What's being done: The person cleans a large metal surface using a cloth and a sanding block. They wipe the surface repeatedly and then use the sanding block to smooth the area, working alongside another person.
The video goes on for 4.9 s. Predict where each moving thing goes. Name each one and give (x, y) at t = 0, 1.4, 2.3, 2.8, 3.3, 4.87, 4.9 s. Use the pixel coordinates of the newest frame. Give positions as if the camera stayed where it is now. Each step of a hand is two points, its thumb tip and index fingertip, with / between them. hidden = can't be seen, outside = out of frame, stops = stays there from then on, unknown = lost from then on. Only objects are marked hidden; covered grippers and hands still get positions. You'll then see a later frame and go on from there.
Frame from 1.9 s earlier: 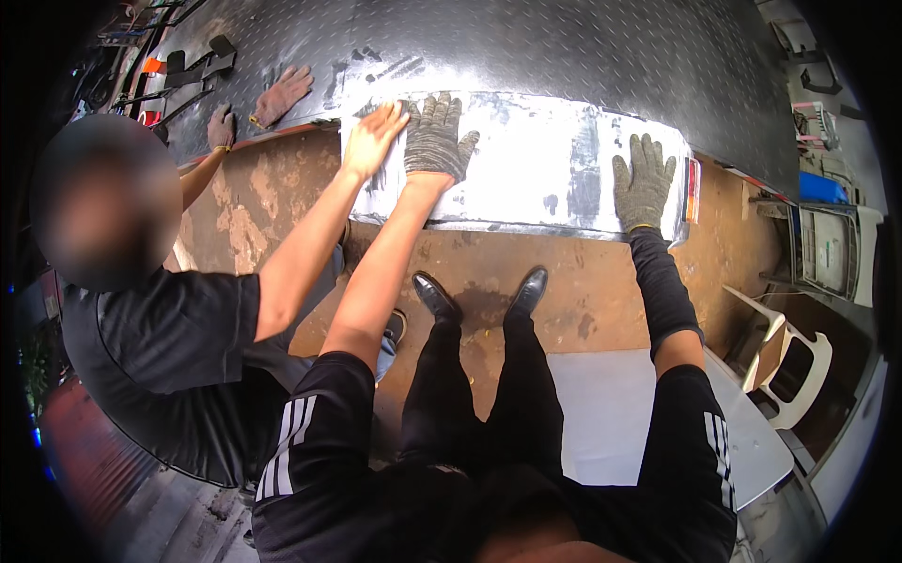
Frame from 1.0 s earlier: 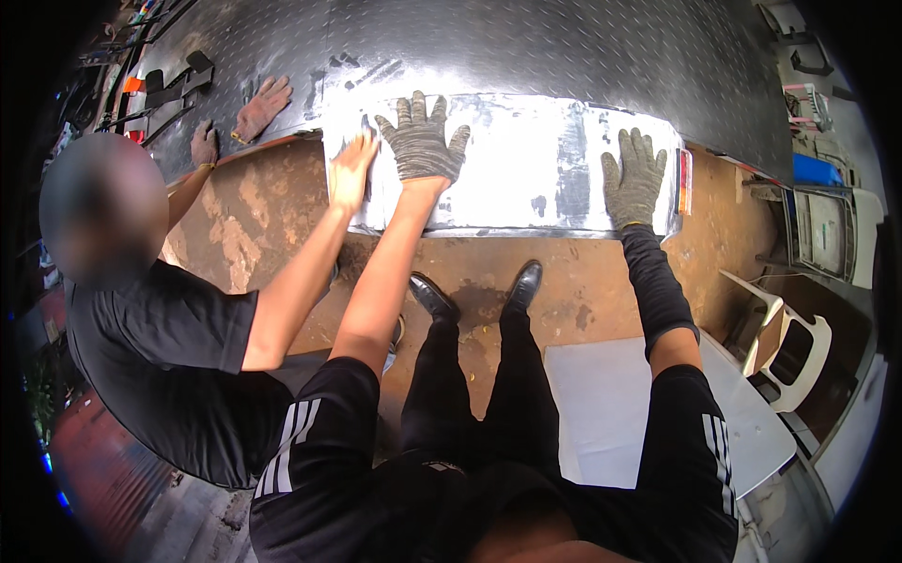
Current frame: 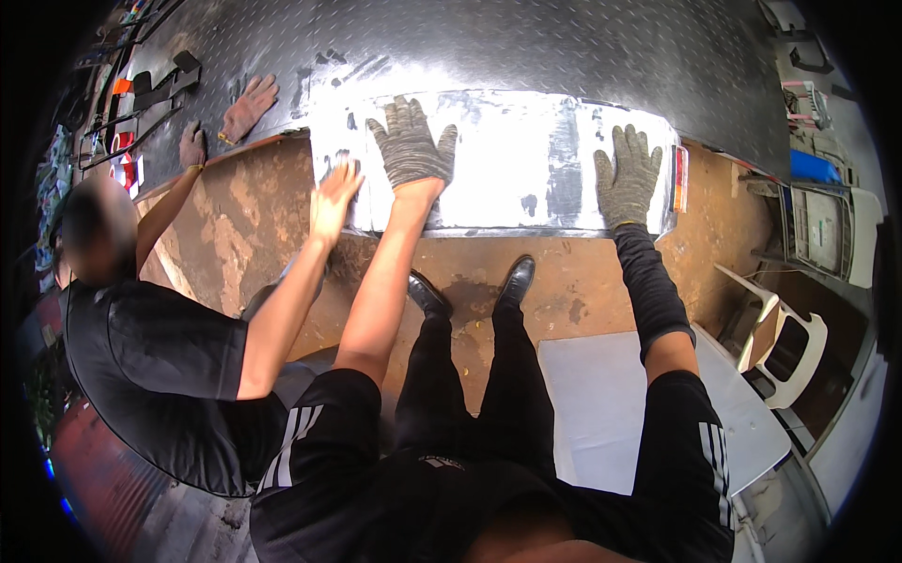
left hand: (451, 129)/(410, 101) (596, 158)/(588, 117) (452, 146)/(416, 111) (560, 156)/(551, 114) (413, 138)/(384, 108) (439, 168)/(417, 132) (440, 167)/(418, 133)

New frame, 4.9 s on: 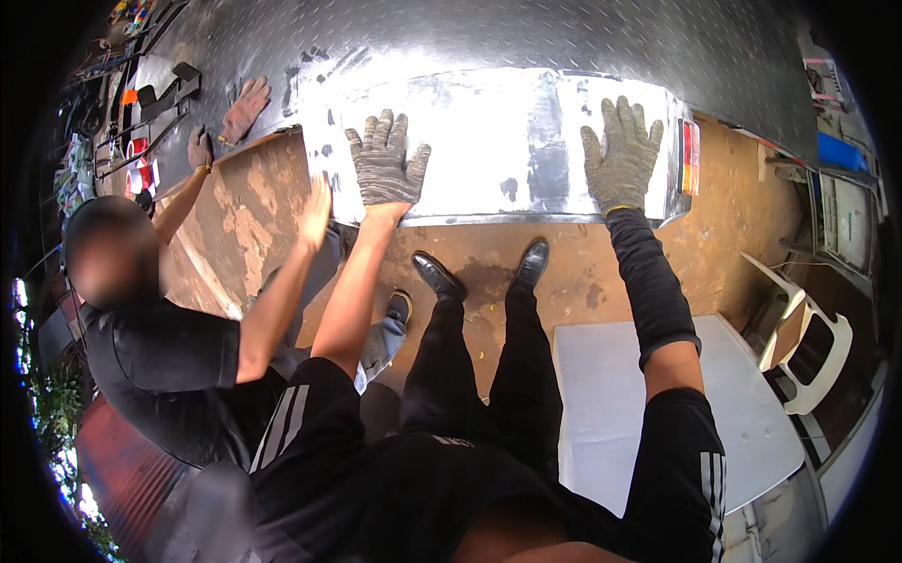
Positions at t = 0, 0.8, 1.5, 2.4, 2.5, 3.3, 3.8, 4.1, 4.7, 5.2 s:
left hand: (424, 151)/(399, 118) (557, 176)/(552, 129) (507, 178)/(486, 131) (488, 207)/(479, 165) (452, 204)/(436, 166) (418, 166)/(370, 148) (388, 133)/(337, 124) (375, 117)/(334, 102) (367, 169)/(343, 149) (361, 139)/(337, 118)
right hand: (588, 129)/(608, 102) (589, 128)/(610, 99) (585, 128)/(606, 100) (590, 128)/(611, 98) (592, 129)/(612, 98) (594, 127)/(611, 97) (600, 126)/(614, 96) (602, 127)/(617, 96) stops

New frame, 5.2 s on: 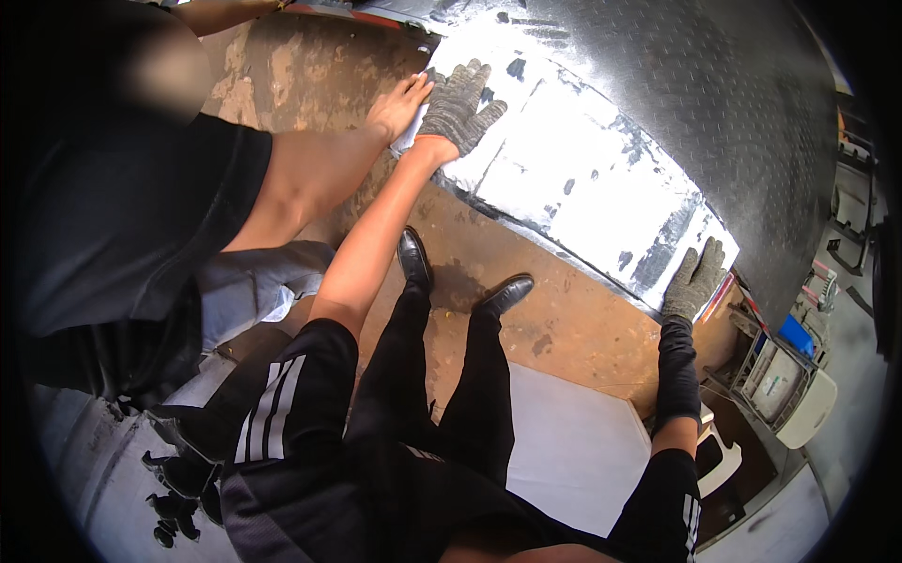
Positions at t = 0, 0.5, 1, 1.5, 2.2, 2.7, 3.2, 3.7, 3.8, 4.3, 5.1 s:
left hand: (499, 109)/(484, 68) (473, 159)/(469, 117) (466, 79)/(463, 62) (461, 143)/(452, 116) (454, 94)/(463, 72) (482, 118)/(482, 93) (597, 155)/(598, 107) (571, 147)/(570, 97) (574, 155)/(575, 106) (567, 148)/(562, 97) (571, 152)/(570, 103)
right hand: (689, 251)/(711, 238) (690, 251)/(711, 238) (688, 250)/(709, 238) (691, 251)/(709, 239) (691, 252)/(710, 238) (689, 252)/(709, 238) (685, 249)/(707, 237) (665, 219)/(683, 206) (707, 231)/(723, 223) (676, 257)/(698, 247) (739, 249)/(745, 237)

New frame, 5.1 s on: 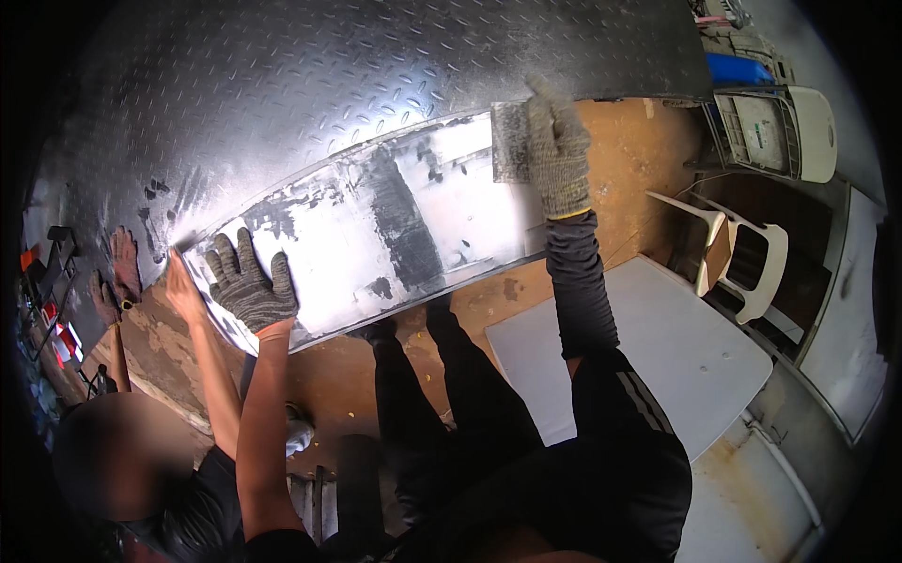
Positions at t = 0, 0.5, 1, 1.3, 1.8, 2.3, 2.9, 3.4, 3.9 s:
grey speckled sanding block: (513, 141) hidden hidden hidden hidden hidden (493, 242) (490, 245) hidden
left hand: (281, 253)/(242, 229) (288, 249)/(248, 224) (276, 254)/(240, 229) (280, 253)/(243, 228) (287, 243)/(250, 220) (282, 243)/(245, 219) (285, 243)/(248, 220) (288, 244)/(249, 221) (364, 222)/(354, 179)
right hand: (523, 114)/(524, 86) (448, 92)/(461, 51) (435, 134)/(451, 85) (435, 147)/(448, 92) (451, 84)/(477, 37) (448, 199)/(449, 156) (492, 151)/(505, 113) (487, 201)/(506, 153) (460, 237)/(486, 182)

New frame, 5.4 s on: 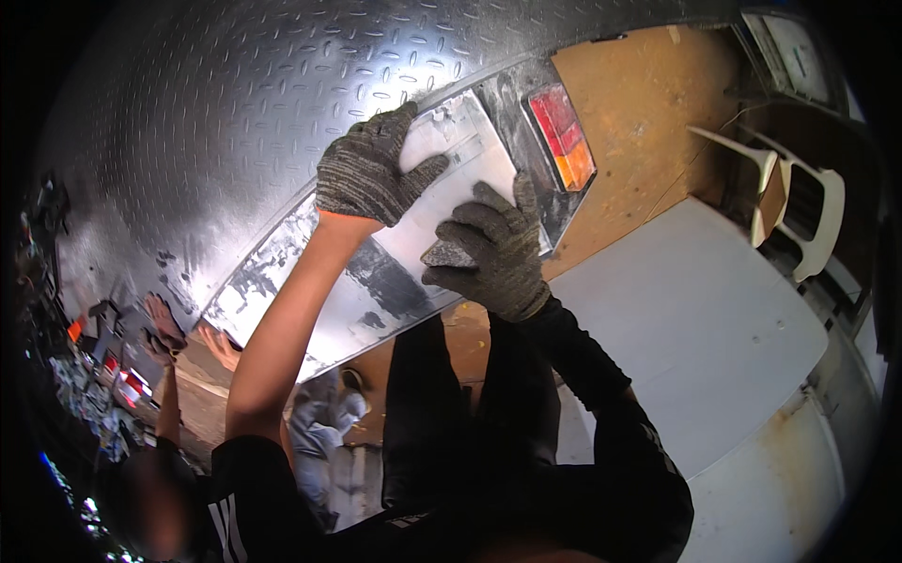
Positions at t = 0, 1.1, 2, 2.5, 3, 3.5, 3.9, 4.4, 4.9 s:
grey speckled sanding block: (451, 256) (498, 116) (524, 31) (503, 40) (394, 50) (431, 71) stops
left hand: (437, 162)/(410, 109) (393, 124)/(385, 121) (560, 101)/(528, 86) (561, 98)/(519, 84) (340, 146)/(319, 169) (415, 114)/(393, 123) (411, 124)/(392, 130) (423, 118)/(411, 120) (424, 117)/(408, 111)
right hand: (438, 278)/(448, 237) (496, 133)/(470, 98) (537, 49)/(470, 18) (498, 71)/(459, 44) (454, 86)/(393, 53) (447, 109)/(434, 76) (444, 118)/(426, 87) (443, 125)/(431, 95) (451, 116)/(431, 92)

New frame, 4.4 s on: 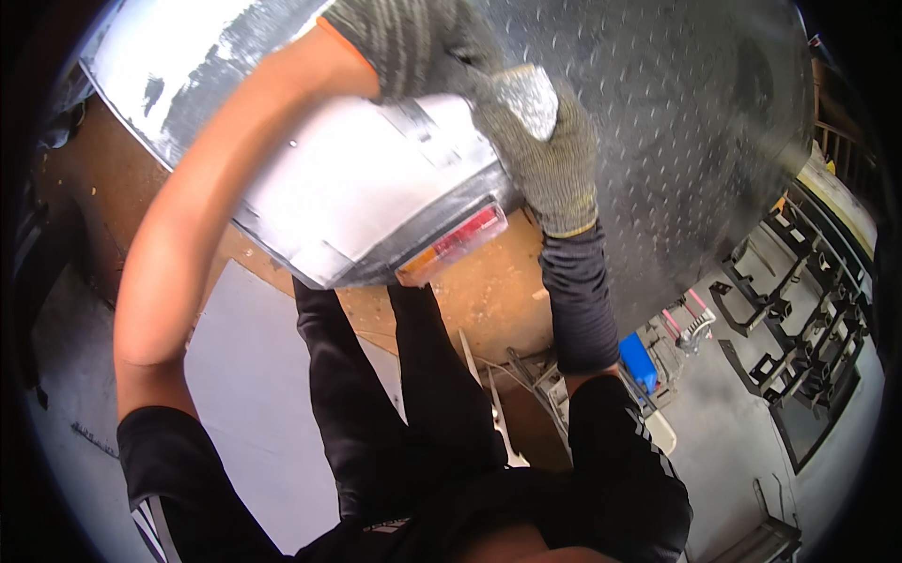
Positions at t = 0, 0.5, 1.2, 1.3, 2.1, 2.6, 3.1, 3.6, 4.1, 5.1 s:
grey speckled sanding block: (524, 101) (531, 104) (536, 119) (533, 104) (535, 94) (640, 187) (606, 243) (593, 265) (585, 288) (567, 294)
left hand: (493, 91)/(482, 75) (485, 91)/(482, 71) outside outside outside (488, 121)/(459, 45) (493, 123)/(489, 58) (488, 143)/(501, 87) (334, 49)/outside (444, 167)/(462, 93)
right hand: (471, 113)/(506, 97) (482, 122)/(511, 98) (483, 113)/(512, 94) (483, 112)/(512, 93) (493, 116)/(526, 108) (633, 165)/(636, 163) (589, 229)/(603, 216) (579, 250)/(589, 237) (569, 275)/(580, 264) (550, 282)/(561, 272)

